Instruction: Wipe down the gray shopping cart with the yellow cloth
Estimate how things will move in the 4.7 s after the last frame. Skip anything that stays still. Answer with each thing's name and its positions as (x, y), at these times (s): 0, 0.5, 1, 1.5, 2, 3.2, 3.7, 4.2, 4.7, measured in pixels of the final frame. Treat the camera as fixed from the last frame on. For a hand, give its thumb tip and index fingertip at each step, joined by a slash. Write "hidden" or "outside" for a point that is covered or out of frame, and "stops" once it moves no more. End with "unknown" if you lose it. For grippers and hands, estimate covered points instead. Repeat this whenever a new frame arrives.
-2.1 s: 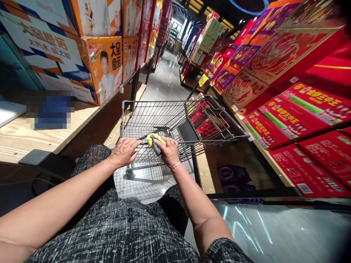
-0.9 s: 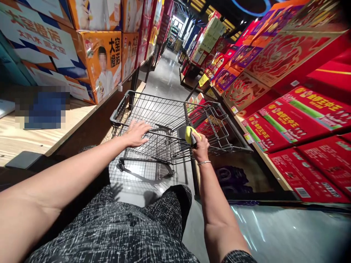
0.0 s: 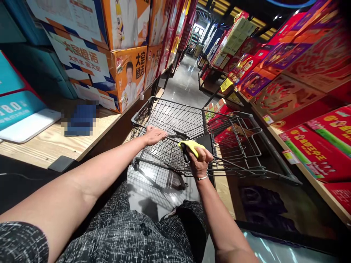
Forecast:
gray wire shopping cart: (189, 140) (191, 141) (191, 142) (191, 141) (187, 137) (189, 137) (185, 136) (182, 139) (180, 141)
yellow and gray cloth: (190, 149) (166, 148) (214, 158) (186, 145) (187, 160) (217, 164) (256, 198) (248, 198) (231, 197)
left hand: (166, 133)/(164, 140) (164, 130)/(161, 135) (171, 142)/(174, 137) (173, 145)/(182, 139) (170, 141)/(179, 136) (192, 152)/(203, 145) (193, 158)/(204, 154) (205, 174)/(208, 168) (191, 172)/(191, 177)
right hand: (190, 156)/(186, 153) (169, 154)/(163, 150) (219, 166)/(213, 157) (183, 156)/(178, 149) (189, 168)/(184, 165) (216, 172)/(210, 166) (266, 210)/(253, 203) (254, 208)/(243, 190) unknown

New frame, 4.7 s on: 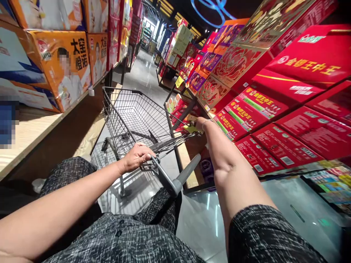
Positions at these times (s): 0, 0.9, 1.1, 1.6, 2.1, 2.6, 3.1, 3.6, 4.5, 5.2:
gray wire shopping cart: (140, 131) (145, 131) (147, 130) (147, 130) (150, 129) (149, 126) (154, 125) (153, 128) (158, 133) (157, 134)
yellow and gray cloth: (180, 162) (154, 167) (176, 162) (196, 142) (194, 145) (178, 143) (177, 140) (158, 139) (155, 136) (160, 138)
left hand: (153, 154)/(155, 160) (145, 148)/(152, 143) (140, 146)/(144, 151) (134, 148)/(138, 136) (136, 158)/(136, 150) (141, 144)/(143, 126) (173, 161)/(162, 157) (144, 150)/(145, 146) (120, 130)/(125, 123) (122, 118)/(121, 114)

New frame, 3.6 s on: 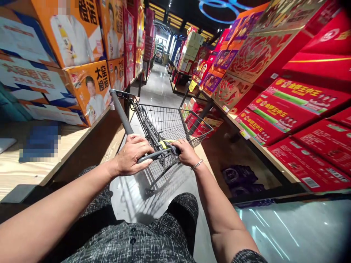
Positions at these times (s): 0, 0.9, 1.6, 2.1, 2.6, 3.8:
gray wire shopping cart: (162, 135) (167, 140) (167, 141) (166, 139) (165, 134) (173, 146)
yellow and gray cloth: (169, 146) (167, 143) (171, 144) (166, 124) (161, 130) (152, 116)
left hand: (152, 159)/(153, 155) (130, 139)/(135, 132) (133, 127)/(133, 124) (129, 123)/(135, 116) (133, 117)/(135, 112) (148, 121)/(139, 112)
right hand: (179, 152)/(169, 146) (175, 153)/(167, 141) (178, 149)/(171, 146) (167, 127)/(167, 124) (161, 141)/(159, 130) (157, 123)/(152, 117)

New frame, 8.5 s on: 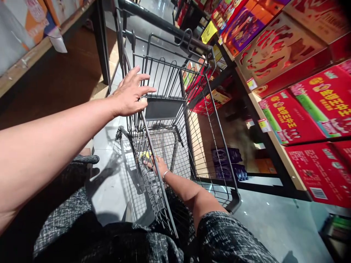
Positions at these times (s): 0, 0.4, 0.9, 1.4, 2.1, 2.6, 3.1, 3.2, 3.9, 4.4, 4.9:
gray wire shopping cart: (173, 131) (175, 132) (170, 128) (169, 130) (167, 134) (167, 134) (169, 138) (170, 139) (185, 146) (183, 158) (175, 155)
yellow and gray cloth: (191, 133) (204, 126) (186, 145) (170, 161) (188, 167) (193, 172) (198, 178) (200, 190) (184, 203) (173, 199) (211, 174)
left hand: (151, 100)/(156, 89) (156, 97)/(158, 94) (164, 132)/(159, 126) (163, 131)/(159, 127) (157, 143)/(154, 128) (157, 146)/(156, 127) (159, 149)/(156, 132) (159, 149)/(159, 132) (163, 150)/(155, 133) (168, 160)/(156, 141) (183, 174)/(179, 142)

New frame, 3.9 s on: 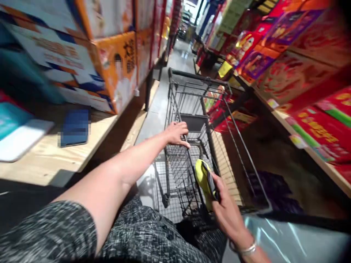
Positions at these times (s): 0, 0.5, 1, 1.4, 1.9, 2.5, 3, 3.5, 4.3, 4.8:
gray wire shopping cart: (206, 146) (205, 154) (198, 152) (196, 142) (194, 130) (192, 123) (179, 120) (176, 113) (186, 127) (189, 132)
yellow and gray cloth: (206, 183) (197, 181) (232, 176) (246, 157) (176, 115) (180, 118) hidden hidden (180, 119) (143, 127)
left hand: (189, 147)/(184, 137) (193, 153)/(185, 142) (205, 165)/(201, 144) (161, 142)/(166, 123) (140, 119)/(139, 98) (143, 110)/(143, 90) (144, 109)/(144, 93) (150, 119)/(151, 107) (132, 124)/(135, 102) (117, 122)/(127, 102)
right hand: (211, 198)/(204, 170) (204, 199)/(198, 181) (234, 188)/(236, 172) (243, 167)/(247, 155) (183, 130)/(179, 112) (186, 130)/(182, 116) unknown

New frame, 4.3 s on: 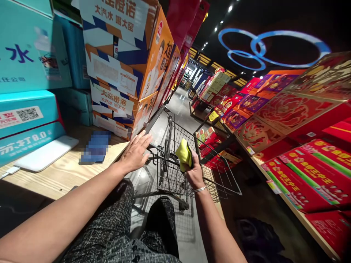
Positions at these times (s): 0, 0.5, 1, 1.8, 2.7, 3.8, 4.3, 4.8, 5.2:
gray wire shopping cart: (189, 162) (191, 167) (194, 165) (193, 165) (195, 161) (193, 161) (198, 160) (193, 157) (192, 155)
yellow and gray cloth: (184, 155) (153, 156) (180, 166) (171, 159) (150, 141) (167, 176) (176, 162) (175, 188) (184, 177)
left hand: (147, 153)/(154, 137) (136, 150)/(148, 136) (142, 155)/(152, 141) (143, 155)/(152, 138) (142, 148)/(145, 129) (162, 152)/(166, 150) (174, 156)/(175, 152) (176, 164)/(174, 159) (184, 167)/(183, 162)
right hand: (181, 160)/(184, 150) (157, 167)/(148, 163) (179, 177)/(176, 164) (175, 167)/(171, 156) (153, 149)/(147, 141) (167, 184)/(164, 182) (175, 170)/(171, 166) (175, 189)/(173, 188) (184, 182)/(181, 180)

